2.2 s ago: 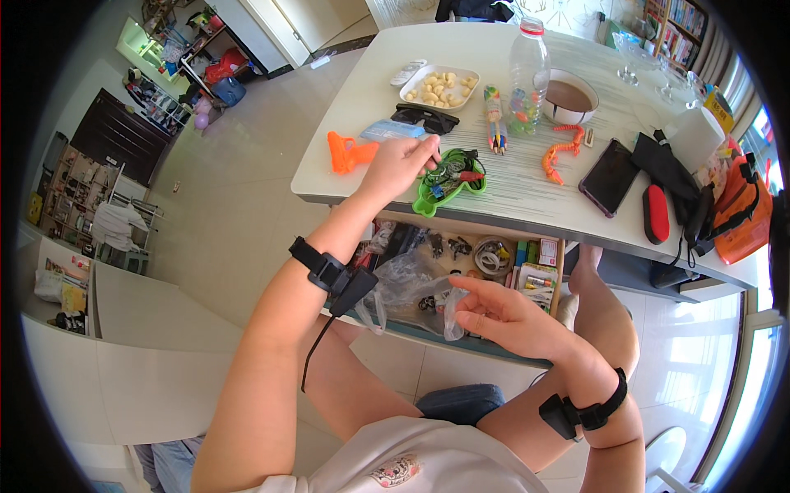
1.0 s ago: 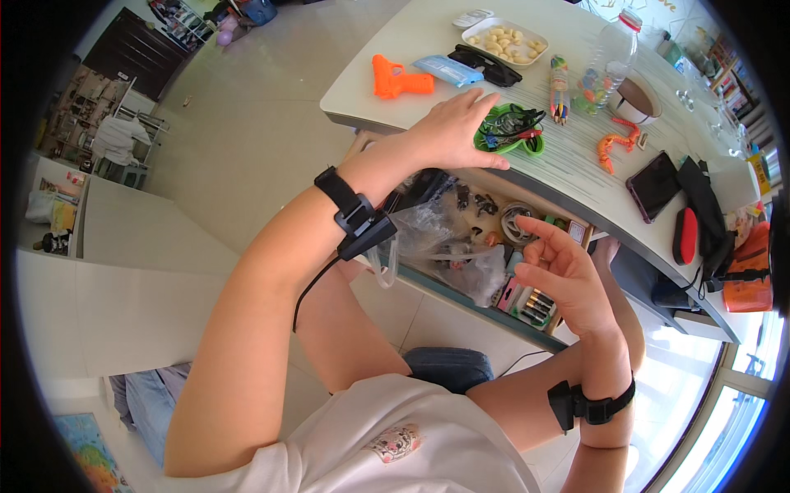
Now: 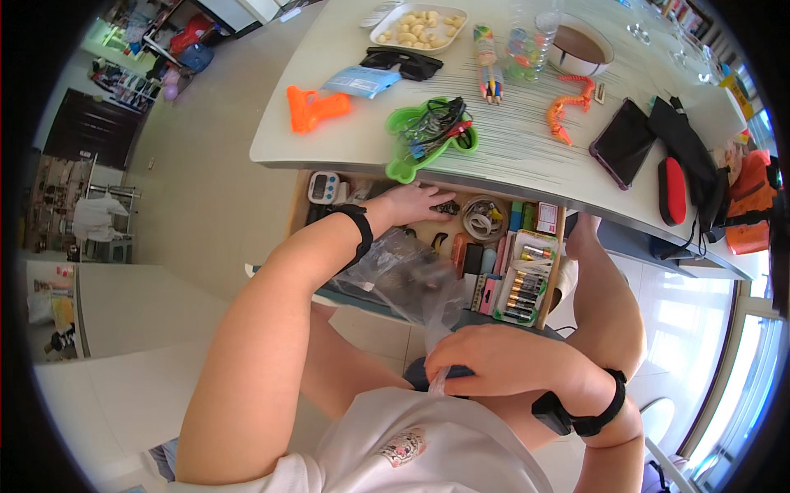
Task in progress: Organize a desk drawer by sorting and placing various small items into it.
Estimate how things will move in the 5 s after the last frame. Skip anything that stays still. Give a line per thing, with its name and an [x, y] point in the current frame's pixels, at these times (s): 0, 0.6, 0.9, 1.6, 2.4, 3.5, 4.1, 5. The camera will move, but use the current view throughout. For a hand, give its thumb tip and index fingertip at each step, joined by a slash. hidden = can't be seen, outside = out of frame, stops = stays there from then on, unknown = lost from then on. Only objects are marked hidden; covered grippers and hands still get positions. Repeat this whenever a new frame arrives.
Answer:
clear plastic bag: [410, 281] [381, 277] [420, 292] [403, 287] [400, 272] [406, 283] [398, 224] [402, 224]
bunch of black binder clips: [446, 207] [400, 209] [404, 299] hidden hidden [412, 292] [380, 229] [411, 228]
small dark binder clips: [401, 212] [401, 212] [401, 212] [399, 193] [401, 199] hidden hidden hidden
black slingshot with yellow bands: [437, 243] [437, 243] [437, 243] [437, 243] [437, 243] [437, 243] [437, 243] [422, 269]
left hand: [421, 210]/[451, 216] [397, 222]/[412, 199] [401, 315]/[423, 293] [391, 220]/[407, 216] [385, 223]/[400, 209] [387, 262]/[399, 219] [296, 158]/[303, 138] [405, 270]/[424, 274]
right hand: [448, 385]/[437, 375] [448, 332]/[437, 286] [458, 324]/[463, 257] [450, 405]/[439, 387] [444, 406]/[440, 388] [490, 281]/[475, 247] [596, 250]/[560, 171] [501, 251]/[490, 209]

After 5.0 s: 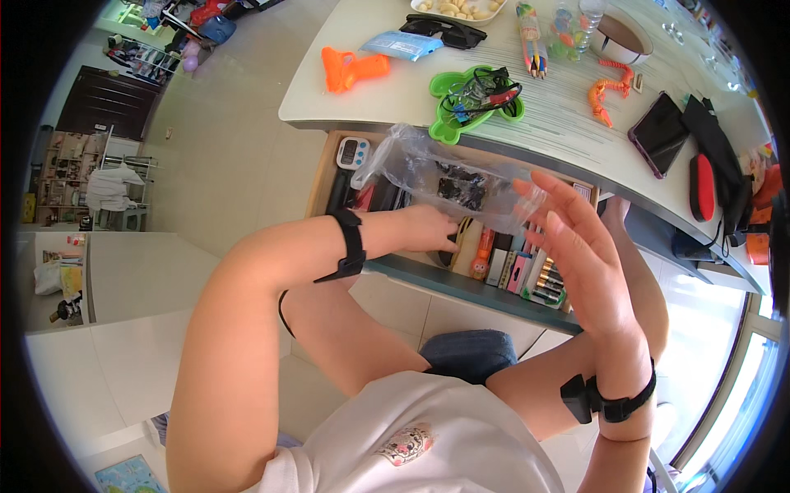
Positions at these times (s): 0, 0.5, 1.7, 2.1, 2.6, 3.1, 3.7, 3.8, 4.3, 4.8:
clear plastic bag: [451, 182] [484, 165] [474, 185] [458, 185] [452, 176] [456, 176] [456, 177] [453, 180] [446, 202] [429, 252]
bunch of black binder clips: [460, 187] [501, 172] [481, 209] hidden hidden hidden hidden hidden hidden hidden
black slingshot with yellow bands: [452, 242] [449, 245] [464, 182] [463, 190] [456, 186] [456, 183] [465, 185] [464, 184] [432, 207] [425, 271]
left hand: [434, 242]/[453, 248] [453, 245]/[462, 247] [441, 195]/[447, 180] [357, 230]/[355, 223] [367, 219]/[380, 208] [375, 213]/[393, 199] [380, 217]/[394, 199] [391, 211]/[399, 187] [389, 163]/[407, 156] [415, 232]/[409, 230]
right hand: [552, 218]/[538, 177] [575, 193]/[545, 166] [553, 195]/[538, 171] [562, 187]/[551, 154] [558, 189]/[549, 157] [560, 190]/[550, 158] [551, 197]/[541, 162] [549, 199]/[538, 162] [516, 251]/[534, 164] [456, 254]/[479, 194]

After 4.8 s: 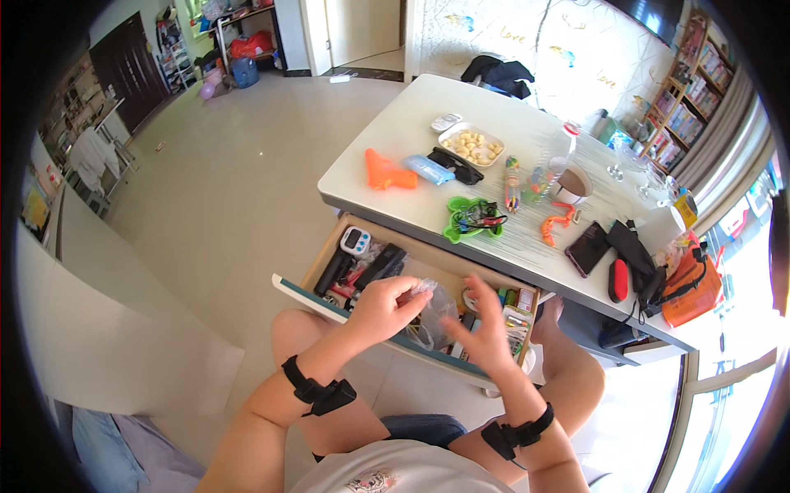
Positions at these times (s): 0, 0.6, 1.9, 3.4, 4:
clear plastic bag: [432, 314] [420, 310] [436, 325] [415, 322] [420, 316]
left hand: [426, 298]/[419, 297] [402, 323]/[399, 273] [423, 336]/[432, 323] [411, 315]/[419, 326] [412, 282]/[418, 290]
right hand: [449, 318]/[469, 280] [446, 297]/[428, 319] [400, 338]/[400, 336] [423, 333]/[422, 323] [428, 332]/[430, 322]

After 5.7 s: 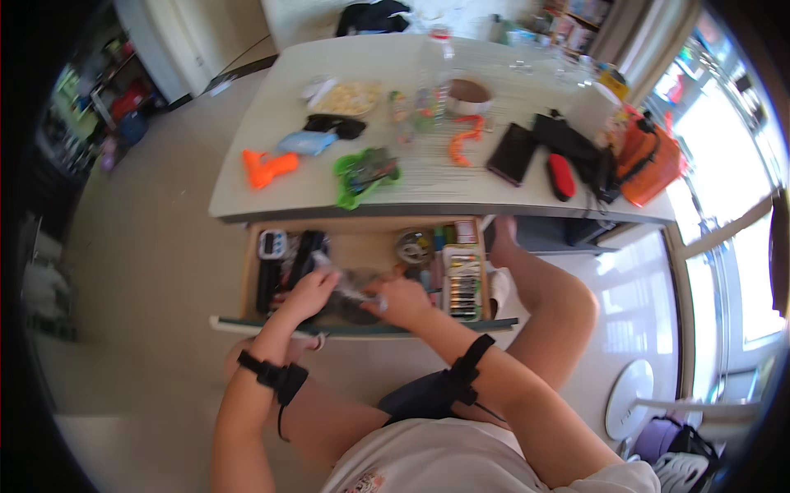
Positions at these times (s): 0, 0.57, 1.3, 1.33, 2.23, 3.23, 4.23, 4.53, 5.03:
clear plastic bag: [352, 296] [369, 300] [349, 292] [350, 291] [362, 284] [377, 290] [372, 296] [367, 299] [378, 293]
left hand: [335, 278]/[332, 282] [364, 305]/[353, 290] [320, 247]/[329, 259] [316, 245]/[326, 258] [351, 288]/[363, 266] [348, 293]/[357, 292] [345, 311]/[339, 312] [325, 285]/[326, 272] [368, 315]/[365, 303]
right hand: [366, 311]/[363, 283] [397, 306]/[387, 291] [376, 288]/[383, 289] [379, 288]/[390, 292] [356, 284]/[364, 287] [365, 299]/[363, 298] [381, 312]/[371, 304] [380, 298]/[375, 302] [378, 312]/[374, 312]

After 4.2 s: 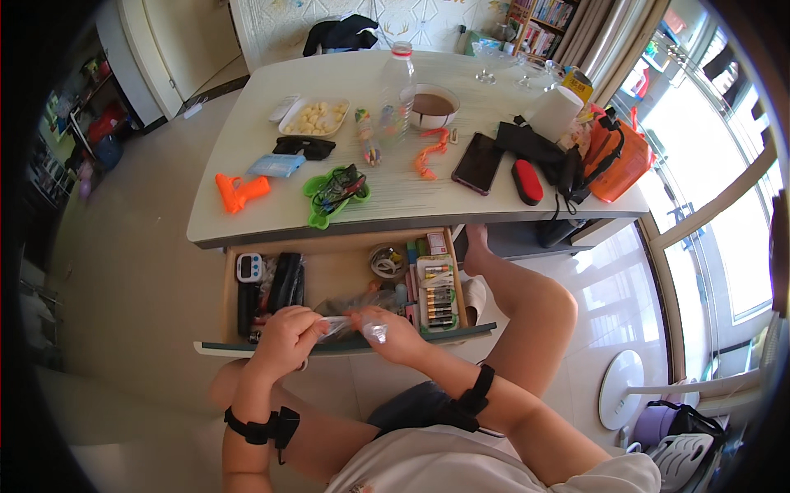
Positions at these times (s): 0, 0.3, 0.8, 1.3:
left hand: [327, 328]/[321, 329] [305, 304]/[305, 291] [350, 331]/[346, 319] [352, 333]/[348, 329]

